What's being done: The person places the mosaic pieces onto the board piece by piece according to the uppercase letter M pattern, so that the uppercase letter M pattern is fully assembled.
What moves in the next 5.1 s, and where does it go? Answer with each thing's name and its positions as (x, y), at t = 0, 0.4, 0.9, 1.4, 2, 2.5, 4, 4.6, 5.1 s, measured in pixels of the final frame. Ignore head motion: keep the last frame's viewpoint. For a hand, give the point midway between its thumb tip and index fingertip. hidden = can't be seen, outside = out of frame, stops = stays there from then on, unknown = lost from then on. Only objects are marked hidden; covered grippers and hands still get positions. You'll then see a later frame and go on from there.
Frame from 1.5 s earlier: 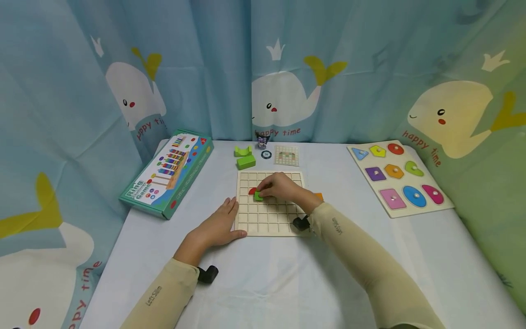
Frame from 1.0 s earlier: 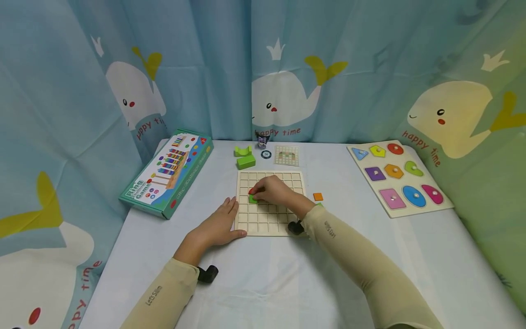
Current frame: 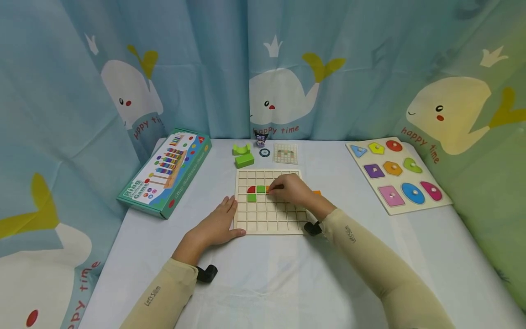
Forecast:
orange square tile: (317, 193) hidden hidden hidden (316, 194) (309, 193) (266, 200) (254, 205) (251, 206)
right hand: (279, 193) (294, 191) (312, 190) (323, 193) (326, 193) (320, 190) (277, 197) (264, 202) (262, 204)

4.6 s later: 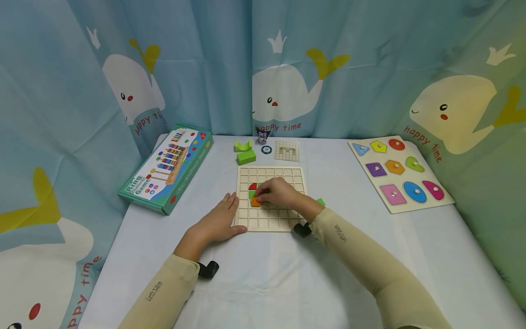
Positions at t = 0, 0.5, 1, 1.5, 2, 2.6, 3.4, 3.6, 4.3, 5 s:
green square tile: (321, 202) (321, 202) (321, 202) (321, 202) (321, 202) (320, 202) (321, 203) (320, 203) (301, 197) (283, 194)
right hand: (266, 199) (263, 201) (277, 197) (296, 195) (316, 196) (329, 201) (330, 204) (330, 203) (312, 195) (295, 191)

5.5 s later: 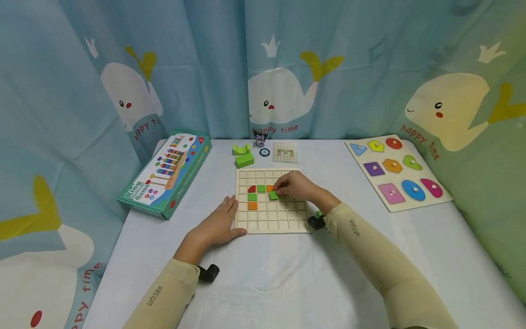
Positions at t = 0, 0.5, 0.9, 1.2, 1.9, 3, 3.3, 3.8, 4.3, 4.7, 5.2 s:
green square tile: (320, 214) (320, 214) (320, 214) (320, 214) (320, 214) (321, 212) (320, 212) (314, 204) (299, 199) (292, 196) (290, 197)
right hand: (285, 192) (282, 194) (291, 192) (302, 195) (321, 206) (330, 214) (331, 211) (325, 203) (311, 197) (304, 194) (301, 194)

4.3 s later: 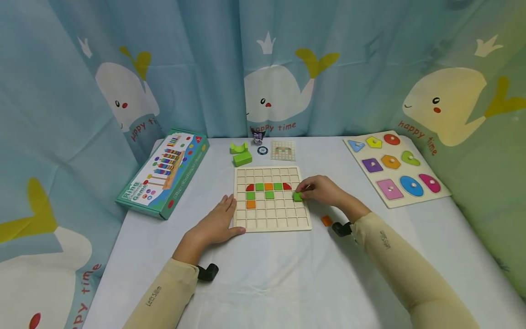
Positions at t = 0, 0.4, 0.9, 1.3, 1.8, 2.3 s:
right hand: (309, 195) (302, 192) (299, 192) (305, 195) (321, 203) (332, 213)

